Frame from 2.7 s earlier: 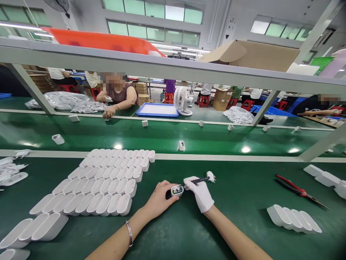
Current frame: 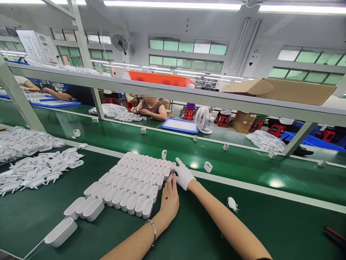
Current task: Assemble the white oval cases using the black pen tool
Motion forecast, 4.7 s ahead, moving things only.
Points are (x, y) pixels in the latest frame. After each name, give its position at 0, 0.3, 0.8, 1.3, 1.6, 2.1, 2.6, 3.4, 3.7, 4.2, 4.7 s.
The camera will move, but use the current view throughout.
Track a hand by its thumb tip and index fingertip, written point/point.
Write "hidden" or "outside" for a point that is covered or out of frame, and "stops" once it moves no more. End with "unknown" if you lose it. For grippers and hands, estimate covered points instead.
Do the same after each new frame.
white oval case: (173, 167) (183, 183) (187, 188) (188, 191) (197, 203) (197, 209) (196, 209) (198, 209) (199, 211) (200, 213) (197, 204)
small white insert with circuit board: (232, 204) (232, 204) (230, 205) (226, 208) (217, 204) (202, 209) (199, 208) (200, 210) (201, 213) (200, 215) (209, 212)
left hand: (171, 193)/(176, 174) (181, 191)/(177, 176) (185, 194)/(183, 179) (187, 197)/(185, 181) (193, 211)/(196, 192) (191, 219)/(203, 203) (192, 218)/(201, 203) (192, 217)/(202, 195) (192, 216)/(204, 196) (192, 215)/(206, 201) (190, 212)/(202, 196)
right hand: (176, 175)/(173, 168) (186, 189)/(182, 187) (230, 209)/(227, 196) (233, 217)/(223, 201) (220, 208)/(216, 202) (205, 214)/(201, 209) (204, 215)/(198, 204) (202, 221)/(199, 201) (203, 221)/(198, 206) (206, 218)/(200, 217) (217, 218)/(213, 215)

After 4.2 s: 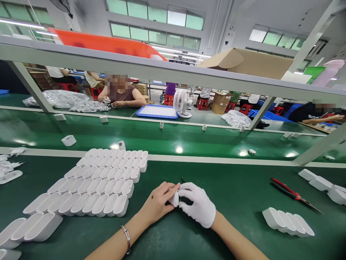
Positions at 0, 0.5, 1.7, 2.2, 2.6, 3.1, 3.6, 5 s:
black pen-like tweezers: (183, 180) (183, 180) (183, 180) (183, 180) (188, 185) (182, 187) (190, 193) (194, 181)
white oval case: (174, 199) (172, 190) (175, 198) (180, 197) (174, 193) stops
small white insert with circuit board: (177, 198) (185, 194) (179, 196) (181, 196) (174, 192) stops
left hand: (170, 199)/(181, 184) (167, 197)/(178, 180) (171, 201)/(182, 184) (179, 205)/(185, 185) (175, 198)/(175, 178) (177, 198)/(178, 183) (177, 198)/(178, 184) (177, 199)/(181, 189)
right hand: (182, 200)/(176, 200) (191, 198)/(187, 197) (184, 200)/(181, 196) (180, 201)/(177, 190) (192, 192)/(192, 189) (191, 192)/(188, 189) (198, 193)/(194, 194) (192, 177)/(193, 179)

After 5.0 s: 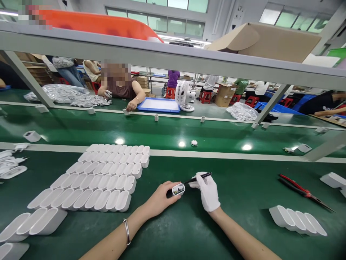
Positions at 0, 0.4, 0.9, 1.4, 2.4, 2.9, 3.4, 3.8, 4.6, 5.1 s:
black pen-like tweezers: (197, 178) (195, 179) (196, 179) (195, 179) hidden hidden hidden hidden (207, 190) (207, 190)
white oval case: (178, 189) (178, 190) (179, 190) (178, 190) (178, 192) (178, 192) (178, 192) (168, 143) (174, 145) (172, 146)
white oval case: (145, 160) (145, 160) (145, 160) (145, 160) (145, 160) (147, 167) (159, 174) (161, 175) (160, 174) (159, 173)
small white insert with circuit board: (194, 143) (194, 143) (194, 143) (194, 143) (194, 143) (194, 143) (138, 142) (163, 166) stops
left hand: (180, 195)/(184, 186) (180, 196)/(184, 186) (181, 196)/(185, 187) (181, 196)/(185, 186) (164, 180)/(164, 165) (145, 178)/(151, 160) (157, 180)/(162, 168) (157, 180)/(158, 165) (158, 179)/(159, 164) (159, 179)/(158, 167)
right hand: (196, 174)/(196, 175) (193, 175)/(194, 176) (193, 175)/(194, 176) (193, 176)/(193, 177) (189, 192)/(187, 175) (179, 143)/(183, 135) (143, 144)/(145, 139) (168, 147)/(168, 141) (184, 137)/(178, 137) (168, 159)/(169, 152)

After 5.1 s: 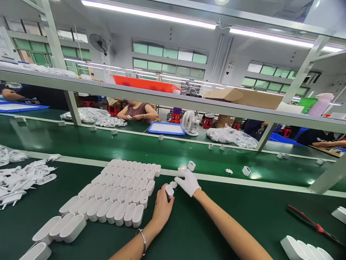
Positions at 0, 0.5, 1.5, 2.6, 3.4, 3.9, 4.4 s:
white oval case: (169, 191) (174, 199) (182, 200) (184, 203) (183, 202) (184, 203) (176, 196)
small white insert with circuit board: (174, 185) (186, 206) (189, 202) (191, 202) (190, 201) (190, 202) (176, 196)
left hand: (170, 197)/(169, 185) (179, 202)/(176, 198) (176, 203)/(186, 190) (176, 205)/(188, 191) (176, 204)/(187, 190) (177, 205)/(188, 191) (179, 200)/(182, 188)
right hand: (178, 178)/(178, 171) (189, 215)/(184, 200) (196, 211)/(193, 203) (198, 208)/(194, 205) (196, 209)/(193, 203) (194, 208)/(190, 202) (183, 175)/(180, 171)

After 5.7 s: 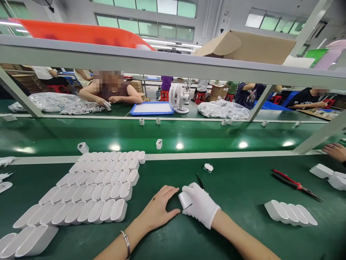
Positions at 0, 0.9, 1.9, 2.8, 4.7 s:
white oval case: (185, 201) (185, 224) (173, 195) (84, 148) (84, 148)
white oval case: (134, 177) (134, 177) (134, 177) (151, 181) (169, 196)
small white insert with circuit board: (208, 168) (208, 168) (208, 168) (206, 167) (171, 200)
left hand: (176, 207)/(181, 190) (172, 225)/(180, 227) (173, 204)/(174, 184) (146, 181)/(151, 173) (172, 199)/(174, 186)
right hand: (185, 210)/(182, 194) (190, 216)/(189, 222) (175, 201)/(170, 197) (205, 169)/(205, 157) (179, 203)/(173, 194)

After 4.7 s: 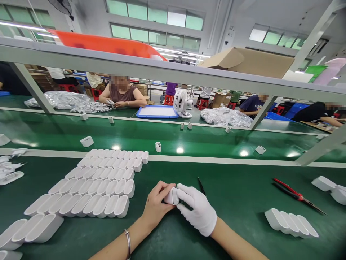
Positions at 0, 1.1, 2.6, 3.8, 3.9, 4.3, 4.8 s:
black pen-like tweezers: (202, 188) (199, 189) (194, 185) stops
left hand: (173, 199)/(176, 186) (179, 208)/(179, 184) (175, 206)/(179, 192) (174, 208)/(181, 201) (174, 208)/(182, 201) (173, 208)/(180, 202) (174, 208)/(179, 203)
right hand: (181, 202)/(175, 193) (195, 181)/(197, 185) (191, 180)/(195, 179) (190, 180)/(192, 180) stops

